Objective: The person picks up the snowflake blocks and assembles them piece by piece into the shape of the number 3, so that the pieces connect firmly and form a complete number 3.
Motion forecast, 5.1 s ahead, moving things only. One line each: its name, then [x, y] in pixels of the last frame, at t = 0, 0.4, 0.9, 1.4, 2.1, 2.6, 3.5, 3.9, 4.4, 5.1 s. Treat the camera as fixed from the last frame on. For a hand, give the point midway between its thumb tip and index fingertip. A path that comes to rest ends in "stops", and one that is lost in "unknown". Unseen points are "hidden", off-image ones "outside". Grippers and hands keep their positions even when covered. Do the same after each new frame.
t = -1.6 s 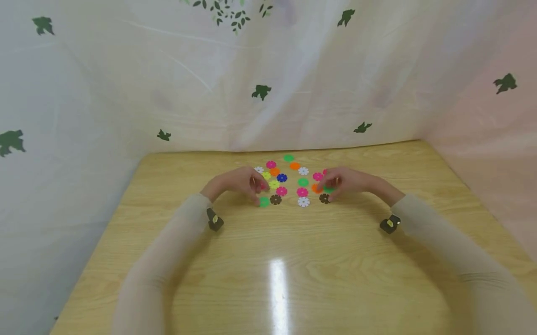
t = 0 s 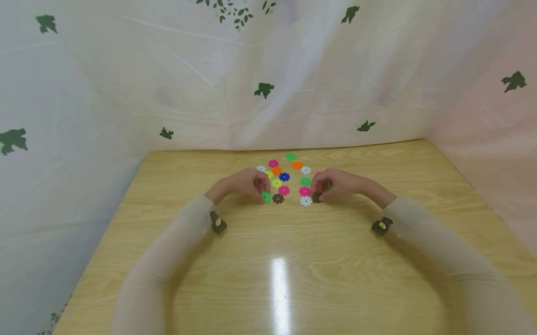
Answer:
green snowflake block: [266, 197] [269, 192] [276, 169] [283, 148] [284, 148] [283, 148] [282, 149] stops
brown snowflake block: [316, 197] [311, 186] [306, 163] [298, 145] [293, 148] [293, 148] [293, 149] stops
left hand: [266, 198] [270, 191] [277, 168] [283, 149] [284, 149] [284, 147] [283, 149] stops
right hand: [317, 197] [311, 185] [309, 162] [301, 145] [298, 148] [296, 148] [295, 151] stops

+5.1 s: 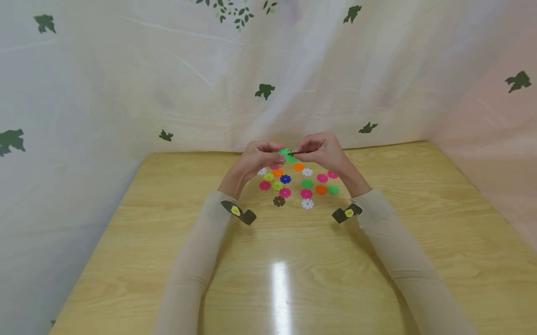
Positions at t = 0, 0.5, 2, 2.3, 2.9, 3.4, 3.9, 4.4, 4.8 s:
white snowflake block: [307, 204] [307, 204] [307, 203] [305, 198] [304, 168] [300, 147] [297, 148] stops
right hand: [296, 155] [292, 155] [306, 204] [304, 200] [302, 167] [301, 146] stops

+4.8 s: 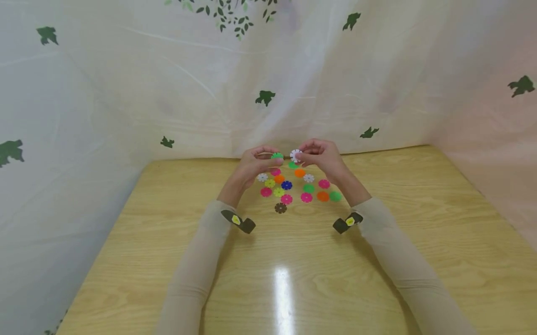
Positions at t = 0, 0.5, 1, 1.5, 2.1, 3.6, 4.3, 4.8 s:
green snowflake block: [277, 156] [276, 156] [278, 156] [277, 157] [279, 173] stops
right hand: [298, 154] [297, 153] [298, 154] [297, 154] [293, 156] [306, 191] [306, 198] [305, 197]

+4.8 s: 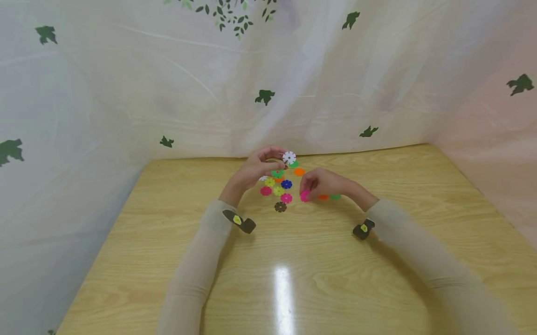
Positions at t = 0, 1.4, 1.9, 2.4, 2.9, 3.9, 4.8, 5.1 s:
pink snowflake block: [305, 195] [298, 152] [297, 153] stops
right hand: [305, 196] [301, 154] [300, 153] [298, 152] stops

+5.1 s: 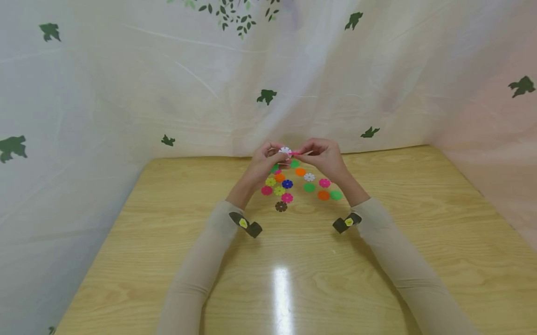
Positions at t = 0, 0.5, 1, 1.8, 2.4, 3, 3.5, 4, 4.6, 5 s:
brown snowflake block: hidden [281, 169] [282, 167] [282, 168] [277, 168] [272, 164] stops
pink snowflake block: [295, 154] [297, 157] [299, 155] [298, 157] [291, 157] [286, 152] stops
pink snowflake block: [287, 198] [287, 198] [287, 198] [287, 198] [287, 198] [287, 198] [287, 197] [291, 198] [297, 177] [298, 152]
left hand: [287, 152] [290, 158] [291, 157] [288, 157] [283, 157] [278, 153] stops
right hand: [298, 155] [299, 159] [302, 158] [300, 158] [296, 157] [293, 188] [287, 198] [291, 200] [297, 176] [298, 150]

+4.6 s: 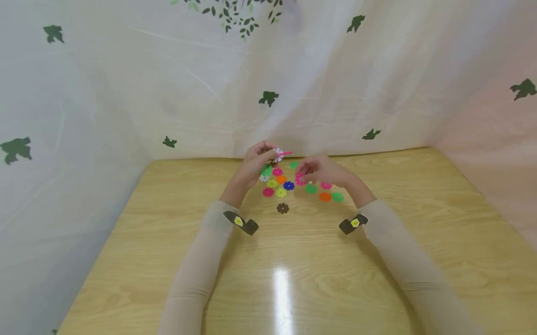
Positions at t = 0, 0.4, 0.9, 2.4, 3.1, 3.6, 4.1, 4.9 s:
pink snowflake block: [300, 179] [301, 153] [299, 153] [297, 156] [297, 152] [294, 153] [288, 149] [284, 149]
left hand: [279, 152] [278, 152] [279, 152] [287, 154] [291, 151] [292, 151] [285, 148] [282, 148]
right hand: [299, 177] [301, 151] [300, 150] [300, 152] [299, 148] [298, 150] [305, 158] [326, 195]

